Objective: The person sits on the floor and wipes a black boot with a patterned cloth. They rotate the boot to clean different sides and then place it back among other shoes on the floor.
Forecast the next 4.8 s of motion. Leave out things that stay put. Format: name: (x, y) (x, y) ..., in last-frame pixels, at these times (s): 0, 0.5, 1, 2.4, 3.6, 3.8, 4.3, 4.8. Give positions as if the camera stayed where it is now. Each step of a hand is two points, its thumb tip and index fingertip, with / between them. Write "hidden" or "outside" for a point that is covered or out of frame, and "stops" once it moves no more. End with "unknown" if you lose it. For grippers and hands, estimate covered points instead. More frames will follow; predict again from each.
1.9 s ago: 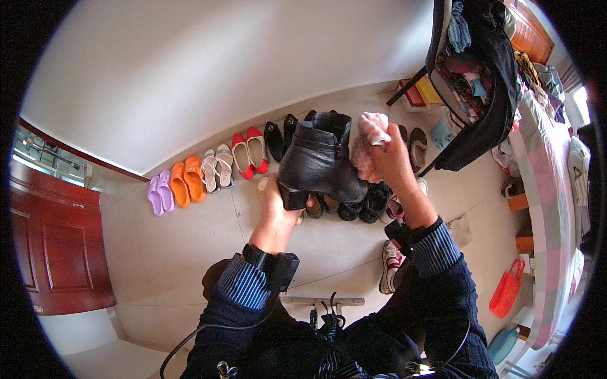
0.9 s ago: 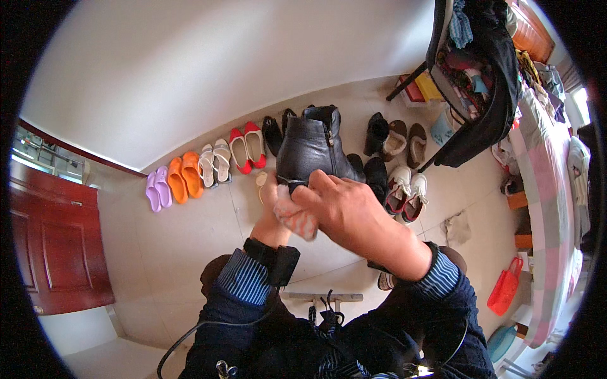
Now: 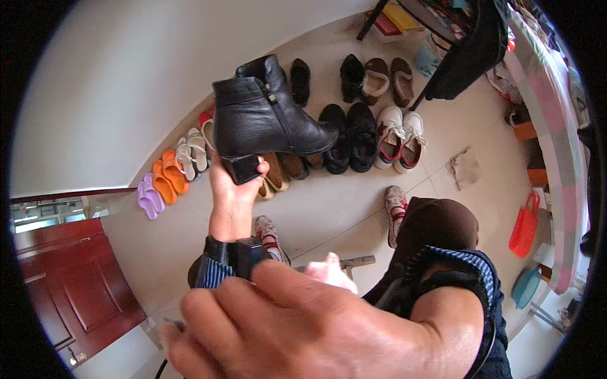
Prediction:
black leather ankle boot: (264, 118) (263, 126) (240, 116) (275, 87) (258, 119) (261, 111) (243, 108) (261, 119)
pink and white patterned cloth: (327, 273) (270, 70) (302, 101) (248, 139) (282, 84) (239, 171) (243, 147) (267, 153)
left hand: (216, 144)/(234, 134) (227, 141)/(240, 129) (212, 142)/(224, 131) (218, 137)/(238, 147) (223, 134)/(234, 131) (228, 136)/(239, 143) (221, 131)/(237, 143) (224, 124)/(244, 140)
right hand: (212, 339)/(218, 325) (299, 87)/(285, 56) (310, 108)/(310, 97) (272, 141)/(253, 121) (297, 105)/(290, 78) (260, 168)/(247, 155) (268, 151)/(251, 132) (288, 151)/(270, 139)

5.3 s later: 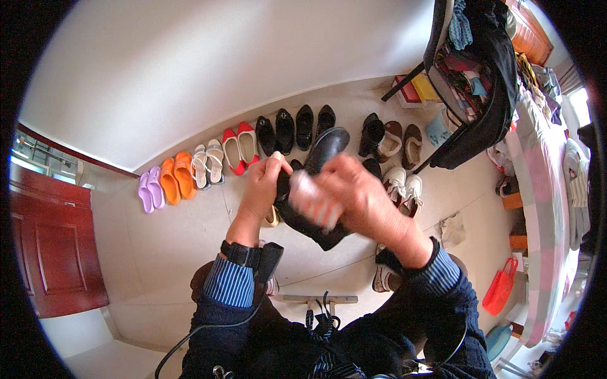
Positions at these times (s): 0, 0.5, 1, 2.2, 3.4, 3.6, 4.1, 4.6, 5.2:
black leather ankle boot: (313, 185) (310, 187) (320, 195) (324, 195) (313, 178) (298, 157) (299, 148) (298, 153) (294, 155)
pink and white patterned cloth: (314, 200) (327, 215) (379, 138) (383, 131) (374, 138) (381, 134) (383, 128) (361, 125) (339, 129)
left hand: (277, 153)/(288, 176) (273, 152)/(286, 175) (275, 153)/(287, 176) (278, 163)/(290, 178) (269, 161)/(284, 161) (264, 160)/(281, 159) (268, 160)/(291, 160) (268, 160)/(292, 157) (275, 166)/(295, 164)
right hand: (334, 200)/(319, 187) (336, 213)/(327, 206) (375, 153)/(379, 133) (383, 147)/(383, 127) (366, 138)/(367, 132) (376, 123)/(369, 120) (377, 116)/(371, 122) (360, 132)/(365, 114) (333, 146)/(345, 126)

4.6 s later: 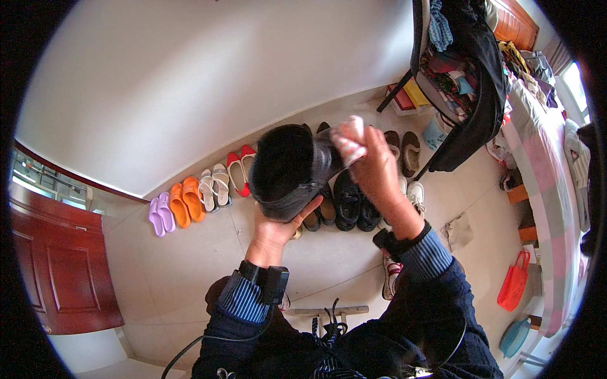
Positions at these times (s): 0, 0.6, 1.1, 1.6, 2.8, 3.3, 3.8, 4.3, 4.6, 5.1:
pink and white patterned cloth: (349, 140) (328, 147) (340, 147) (355, 152) (317, 155) (342, 146) (361, 145) (360, 154) (318, 167) (350, 143)
right hand: (349, 147)/(352, 130) (324, 163)/(333, 144) (343, 159)/(346, 139) (355, 163)/(359, 145) (322, 173)/(326, 150) (338, 161)/(344, 147) (358, 153)/(365, 139) (361, 164)/(364, 142) (323, 183)/(325, 161) (345, 146)/(339, 134)

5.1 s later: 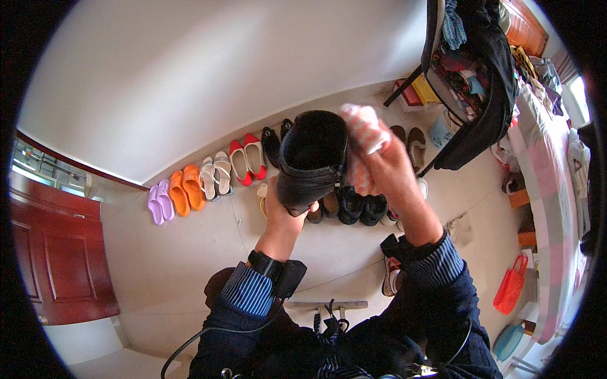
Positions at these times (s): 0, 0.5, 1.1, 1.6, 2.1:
black leather ankle boot: (313, 163) (330, 172) (338, 183) (323, 171) (314, 163)
pink and white patterned cloth: (363, 135) (372, 139) (359, 145) (378, 144) (357, 148)
right hand: (358, 137)/(351, 125) (365, 176)/(356, 158) (357, 163)/(349, 153) (388, 152)/(386, 141) (350, 161)/(345, 138)

